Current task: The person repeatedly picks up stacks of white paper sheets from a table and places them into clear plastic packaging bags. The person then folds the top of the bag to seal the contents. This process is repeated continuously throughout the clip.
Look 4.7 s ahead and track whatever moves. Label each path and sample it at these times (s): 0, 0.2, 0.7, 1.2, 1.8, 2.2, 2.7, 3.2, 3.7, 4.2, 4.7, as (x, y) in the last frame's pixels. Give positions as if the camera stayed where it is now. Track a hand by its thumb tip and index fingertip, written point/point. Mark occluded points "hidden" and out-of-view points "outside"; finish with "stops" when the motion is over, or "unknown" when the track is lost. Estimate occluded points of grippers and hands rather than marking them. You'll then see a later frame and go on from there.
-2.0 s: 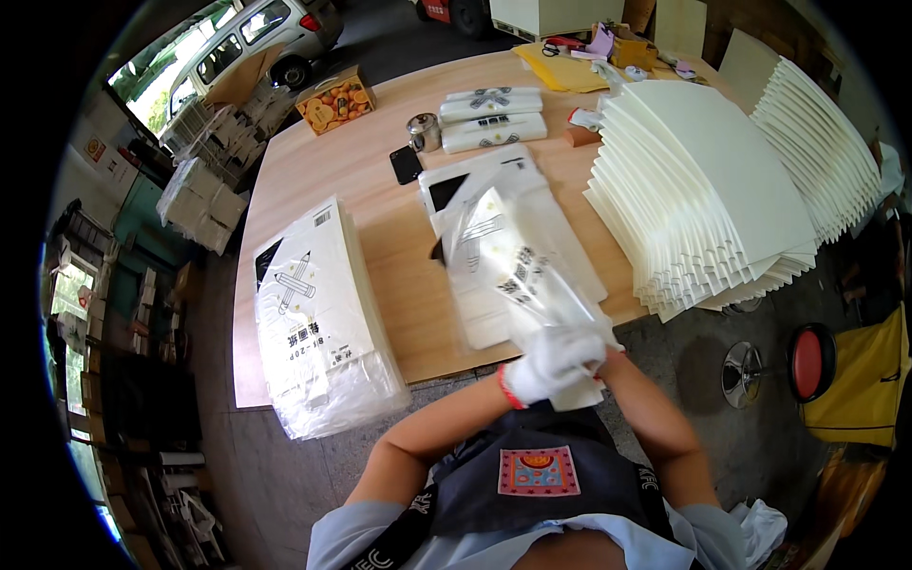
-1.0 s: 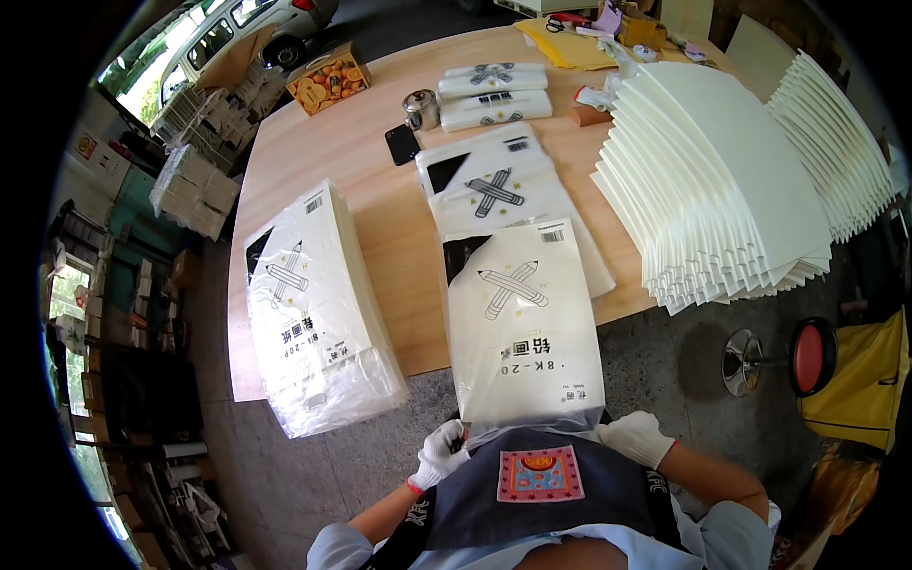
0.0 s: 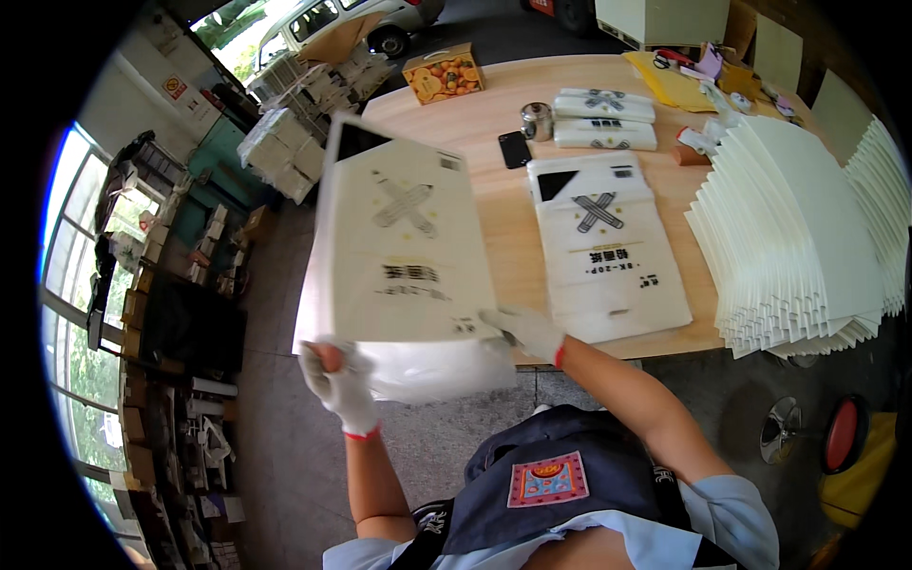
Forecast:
clear printed plastic bag: (409, 249) (393, 275) (405, 276) stops
stack of white paper sheets: (409, 239) (394, 260) (405, 259) stops
clear printed plastic bag: (610, 245) (610, 245) (610, 245) (636, 253) (645, 246) (692, 252) (701, 265) (701, 265) (640, 249) (665, 255) (625, 272)
stack of white paper sheets: (819, 211) (819, 211) (819, 211) (819, 211) (819, 211) (819, 211) (823, 233) (748, 297) (653, 326) (638, 289) (619, 316)
left hand: (317, 344)/(330, 344) (335, 350)/(342, 356) (590, 346)/(588, 342) (613, 286)/(609, 288) (613, 223)/(614, 217) (624, 217)/(620, 178) (786, 277)/(787, 273) (697, 372)/(725, 308) (611, 247)/(613, 213) (666, 366)/(693, 360) (579, 365)/(579, 356)
right hand: (483, 313)/(477, 318) (445, 312)/(447, 317) (598, 385)/(595, 380) (631, 304)/(621, 311) (599, 274)/(601, 265) (728, 325)/(728, 310) (811, 333)/(829, 316) (728, 369)/(751, 331) (684, 392)/(694, 389) (633, 326)/(633, 318) (669, 342)/(675, 347)

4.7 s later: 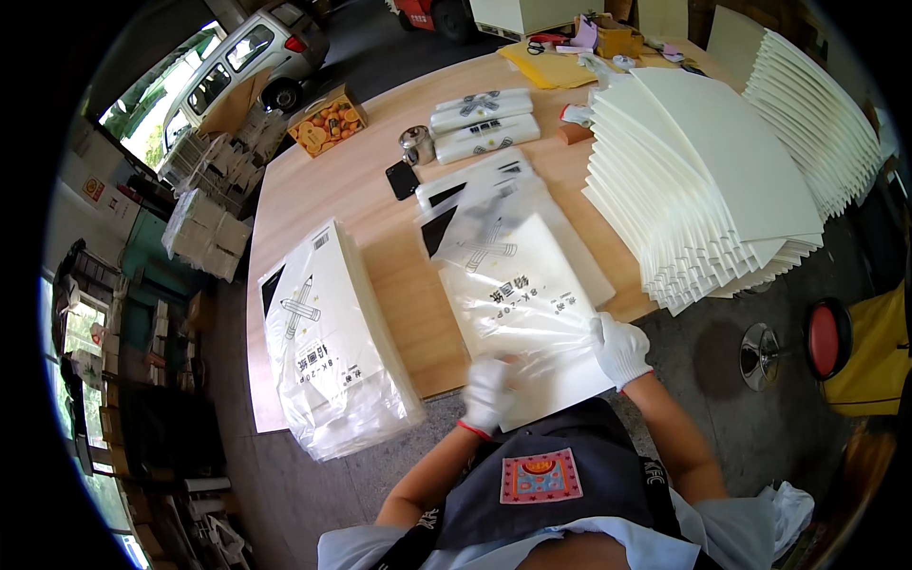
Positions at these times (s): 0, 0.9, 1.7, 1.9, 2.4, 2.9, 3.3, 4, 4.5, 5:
clear printed plastic bag: (509, 278) (511, 311) (310, 337) (323, 343) stops
stack of white paper sheets: (530, 316) (512, 300) (309, 323) (319, 327) stops
clear printed plastic bag: (492, 178) (492, 178) (492, 178) (492, 178) (514, 250) (517, 248) (517, 248) (562, 262) (532, 261) (510, 260)
stack of white paper sheets: (734, 150) (734, 150) (734, 150) (734, 150) (734, 150) (734, 150) (734, 150) (740, 155) (652, 256) (580, 328)
left hand: (511, 372)/(506, 365) (462, 400)/(467, 407) (339, 439)/(348, 433) (488, 406)/(487, 403) (536, 305)/(529, 302) (505, 263)/(512, 255) (516, 234)/(521, 228) (626, 229)/(620, 203) (567, 239)/(580, 244) (498, 287)/(479, 248)
right hand: (593, 323)/(601, 326) (607, 361)/(611, 364) (410, 419)/(411, 411) (499, 413)/(500, 411) (543, 363)/(540, 364) (537, 281)/(531, 296) (518, 272)/(516, 263) (742, 231)/(751, 220) (740, 303)/(751, 257) (627, 384)/(634, 365)

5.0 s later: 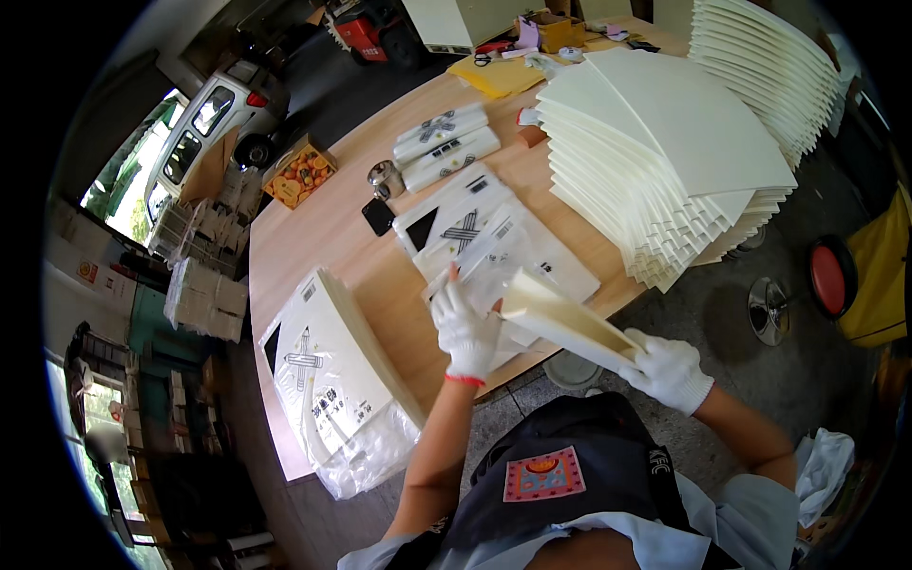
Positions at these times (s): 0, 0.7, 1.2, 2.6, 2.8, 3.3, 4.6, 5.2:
clear printed plastic bag: (484, 274) (495, 282) (479, 300) (337, 371) (302, 386) (325, 383) stops
stack of white paper sheets: (570, 325) (530, 290) (518, 323) (334, 358) (297, 371) (320, 369) stops
clear printed plastic bag: (453, 217) (453, 217) (453, 217) (453, 217) (453, 217) (453, 217) (498, 258) (502, 252)
left hand: (481, 301)/(455, 268) (577, 333)/(597, 320) (517, 372)/(512, 366) (343, 462)/(345, 465) (286, 467)/(289, 463) (497, 399)/(495, 396) (493, 246)/(491, 228) (603, 209)/(603, 194)
right hand: (625, 370)/(630, 350) (531, 318)/(524, 305) (581, 306)/(589, 305) (454, 385)/(455, 390) (385, 383)/(394, 389) (512, 404)/(511, 400) (502, 290)/(494, 279) (688, 187)/(698, 173)

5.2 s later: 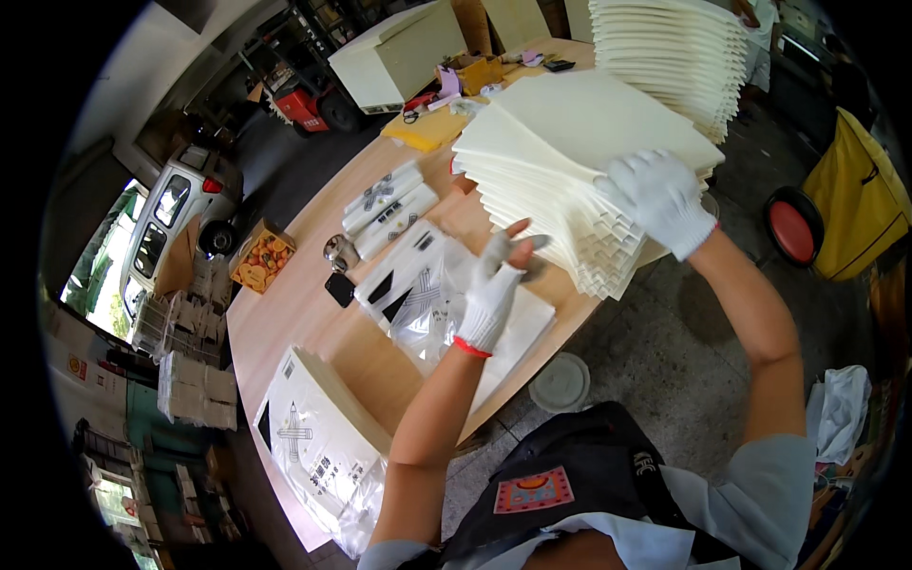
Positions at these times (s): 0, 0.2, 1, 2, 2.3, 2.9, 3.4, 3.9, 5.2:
clear printed plastic bag: (442, 306) (442, 306) (438, 323) (437, 333) (454, 281) (439, 347) (478, 382) (455, 357) (287, 467)
stack of white paper sheets: (606, 125) (591, 192) (549, 311) (486, 332) (492, 303) (471, 350) (485, 377) (463, 350) (287, 455)
left hand: (524, 242)/(525, 227) (524, 245)/(534, 241) (462, 325)/(440, 299) (553, 373)/(555, 367) (504, 411)/(514, 397) (521, 396)/(523, 390) (498, 486)/(487, 495) (460, 440)/(451, 447) (309, 541)/(316, 543)
right hand: (603, 196)/(610, 180) (593, 281)/(594, 236) (601, 367)/(598, 349) (494, 365)/(485, 350) (522, 315)/(507, 307) (531, 367)/(526, 336) (602, 429)/(578, 401) (576, 398)/(567, 394) (366, 454)/(373, 458)

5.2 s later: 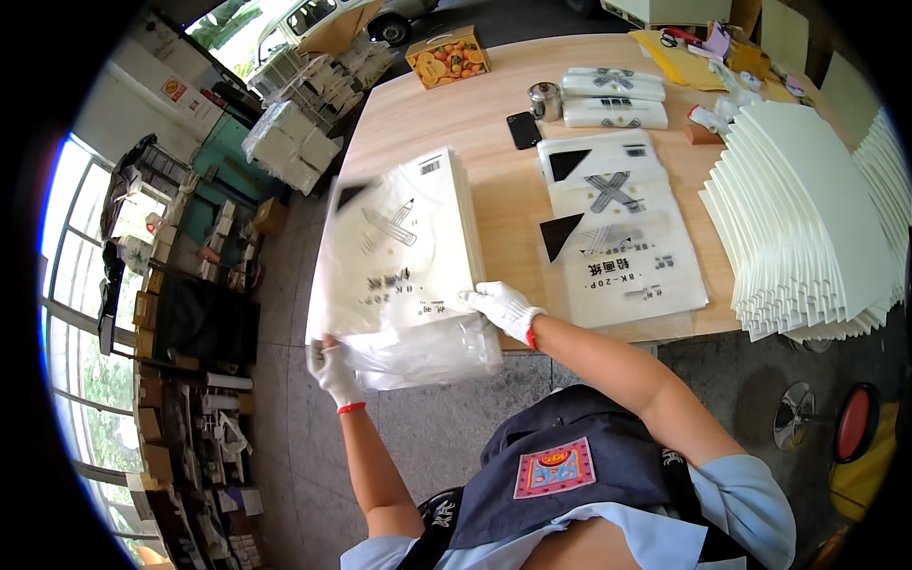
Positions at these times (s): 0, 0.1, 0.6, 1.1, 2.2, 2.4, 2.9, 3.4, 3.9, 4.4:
clear printed plastic bag: (402, 264) (417, 262) (427, 266) stops
stack of white paper sheets: (402, 249) (414, 247) (422, 249) stops
clear printed plastic bag: (616, 264) (616, 264) (643, 270) (648, 274) (718, 241) (732, 250) (709, 237) (687, 226) (669, 216) (642, 275)
stack of white paper sheets: (824, 199) (824, 199) (824, 199) (824, 199) (828, 194) (837, 199) (738, 258) (682, 278) (660, 278) (635, 282)
left hand: (330, 340)/(335, 346) (351, 349)/(357, 354) (610, 345)/(607, 336) (631, 299)/(632, 298) (727, 270)/(726, 271) (767, 261)/(765, 257) (699, 233)/(705, 225) (659, 193)/(659, 159) (680, 351)/(712, 338) (649, 371)/(669, 347)
right hand: (460, 295)/(460, 301) (463, 309)/(464, 305) (623, 397)/(621, 390) (647, 315)/(641, 320) (842, 320)/(855, 303) (852, 315)/(860, 296) (813, 327)/(818, 291) (728, 358)/(741, 356) (673, 304)/(679, 295) (671, 358)/(685, 347)

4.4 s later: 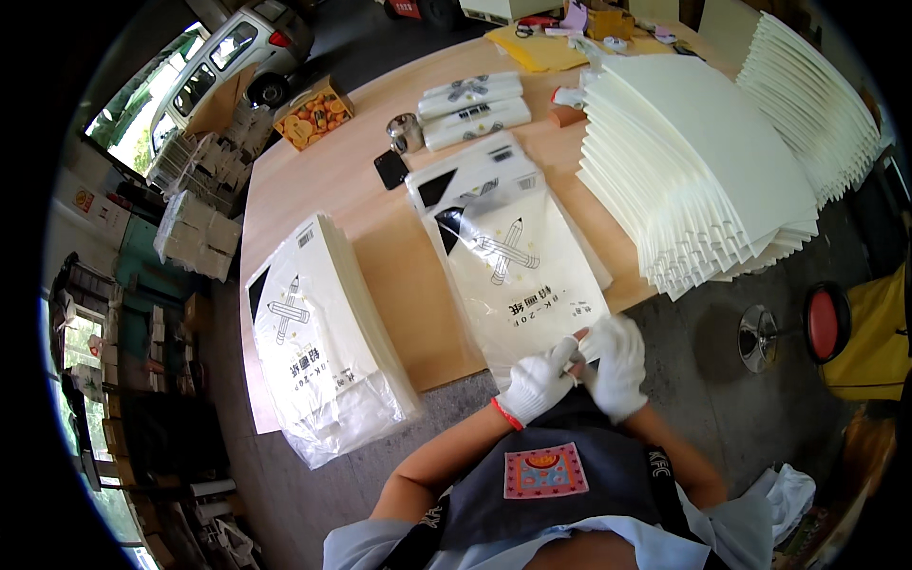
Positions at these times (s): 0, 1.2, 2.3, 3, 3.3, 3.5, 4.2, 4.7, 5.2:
clear printed plastic bag: (520, 285) (508, 290) (441, 314) (313, 342) stops
stack of white paper sheets: (530, 285) (507, 276) (441, 298) (309, 323) stops
clear printed plastic bag: (470, 174) (470, 174) (470, 174) (470, 174) (507, 243) (509, 241) (505, 245) (531, 240) (545, 238)
left hand: (569, 368)/(581, 340) (466, 413)/(465, 412) (407, 392)/(418, 385) (468, 411)/(466, 409) (539, 303)/(534, 294) (528, 291)/(532, 287) (497, 216)/(502, 203) (588, 267)/(592, 261) (638, 216)/(648, 216)
right hand: (588, 349)/(598, 334) (562, 308)/(554, 310) (524, 344)/(510, 342) (483, 408)/(498, 395) (547, 378)/(556, 381) (552, 364)/(557, 370) (555, 282)/(567, 298) (584, 305)/(584, 294) (741, 242)/(750, 229)

